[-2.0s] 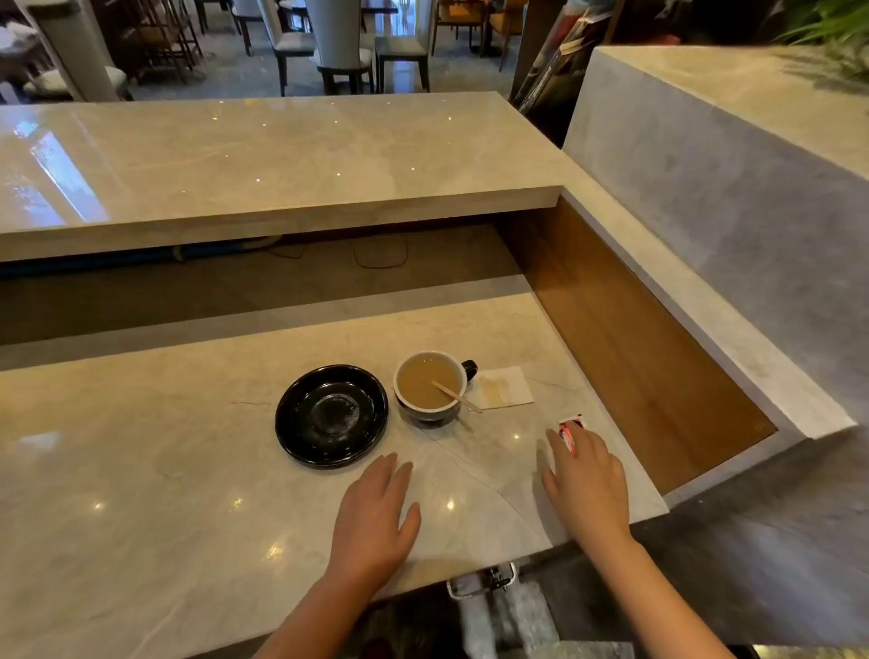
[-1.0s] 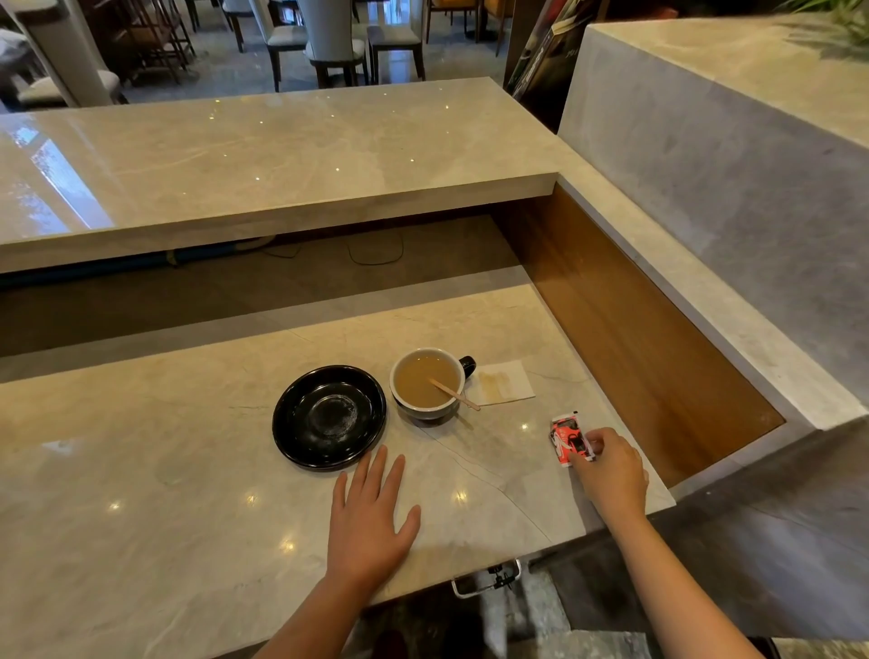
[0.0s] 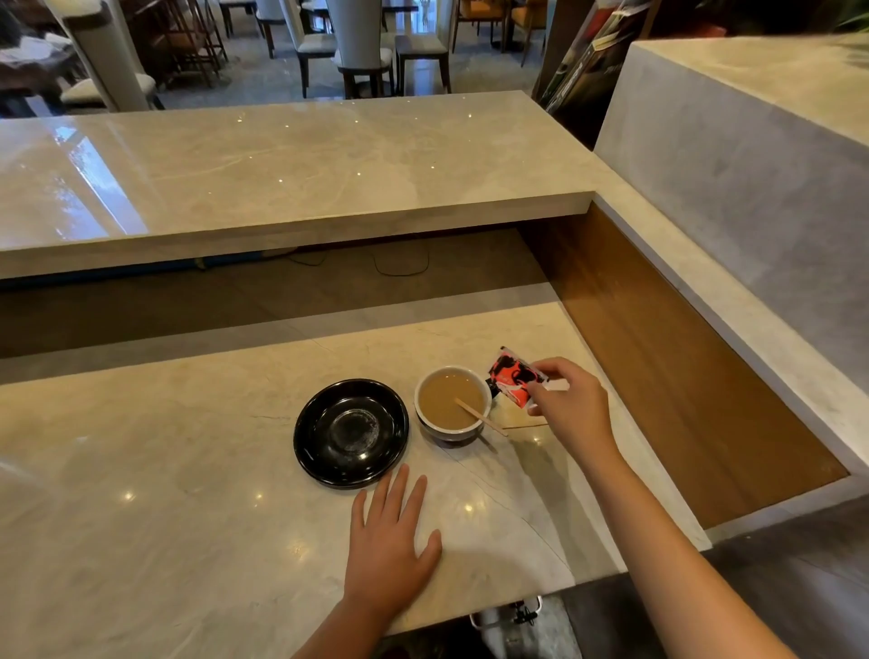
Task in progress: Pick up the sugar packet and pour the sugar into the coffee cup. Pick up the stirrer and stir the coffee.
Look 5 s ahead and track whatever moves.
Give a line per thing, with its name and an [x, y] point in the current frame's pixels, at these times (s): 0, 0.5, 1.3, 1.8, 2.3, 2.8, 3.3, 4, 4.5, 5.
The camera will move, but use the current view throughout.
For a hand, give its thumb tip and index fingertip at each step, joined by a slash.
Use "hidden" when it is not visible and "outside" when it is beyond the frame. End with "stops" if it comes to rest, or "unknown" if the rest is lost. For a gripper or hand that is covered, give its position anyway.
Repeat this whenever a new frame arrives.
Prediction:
red and black sugar packet: [515, 376] [481, 371] [544, 395] [600, 464] [595, 467] stops
wooden stirrer: [479, 416] [479, 416] [479, 416] [479, 416] [479, 416] [479, 416] [467, 416] [489, 391] [471, 389] [486, 395]
right hand: [532, 385]/[525, 370] [498, 365]/[489, 354] [552, 409]/[553, 406] [619, 473]/[613, 470] [593, 486]/[591, 465] [526, 471]/[536, 427] [475, 417]/[473, 413] [503, 377]/[496, 379] [492, 381]/[482, 378] [497, 378]/[489, 381]

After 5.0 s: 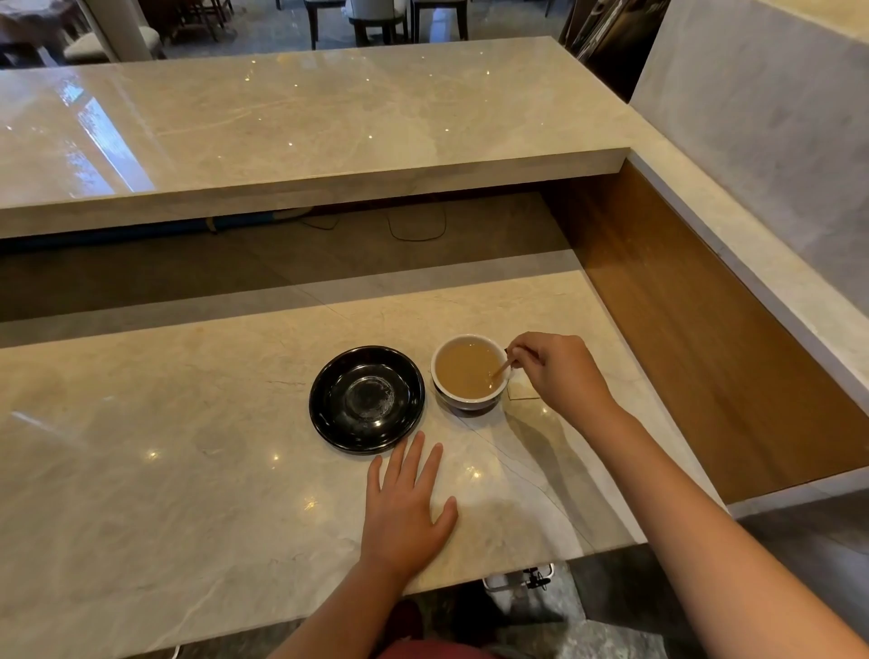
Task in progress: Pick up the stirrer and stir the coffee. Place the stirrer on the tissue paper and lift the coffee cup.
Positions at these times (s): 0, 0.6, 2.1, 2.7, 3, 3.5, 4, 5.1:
wooden stirrer: [505, 365] [485, 354] [513, 359] [492, 360] [518, 358] [526, 377] [569, 375] [550, 399]
right hand: [518, 347]/[509, 351] [510, 344]/[496, 343] [535, 347]/[523, 349] [511, 347]/[497, 347] [538, 350]/[524, 352] [555, 363]/[539, 367] [623, 364]/[609, 364] [569, 461]/[566, 440]

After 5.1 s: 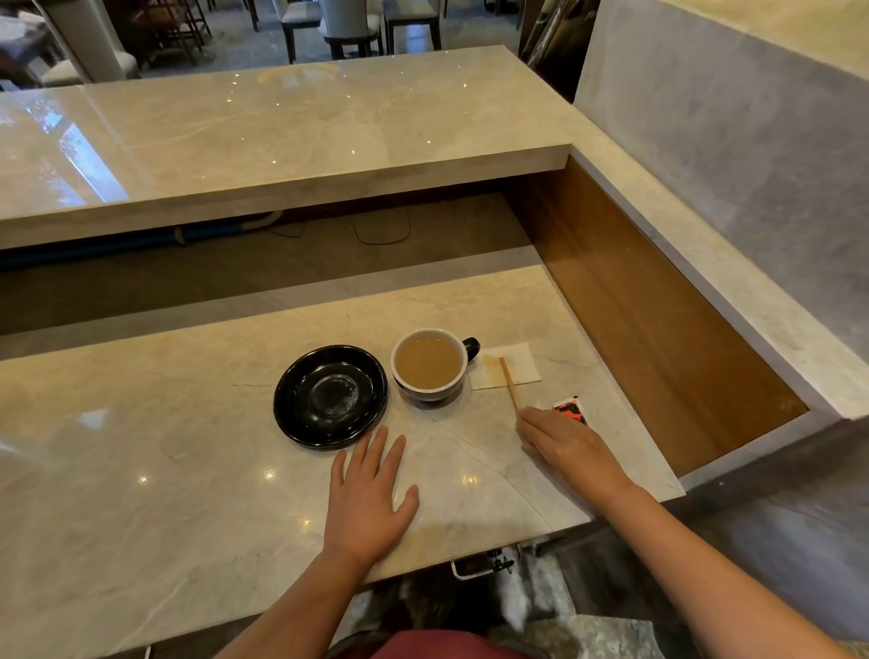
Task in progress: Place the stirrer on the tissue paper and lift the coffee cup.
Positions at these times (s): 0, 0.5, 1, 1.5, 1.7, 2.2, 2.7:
black coffee cup with white rim: [429, 364] [429, 364] [429, 364] [418, 367] [415, 367] [344, 358] [314, 377]
left hand: [414, 483]/[400, 435] [415, 483]/[401, 432] [413, 483]/[399, 433] [413, 483]/[400, 437] [412, 484]/[400, 438] [411, 482]/[398, 436] [396, 497]/[389, 446]
right hand: [528, 444]/[524, 424] [495, 415]/[494, 403] [409, 395]/[402, 319] [422, 405]/[405, 329] [415, 406]/[404, 333] [342, 399]/[330, 324] [316, 413]/[302, 342]

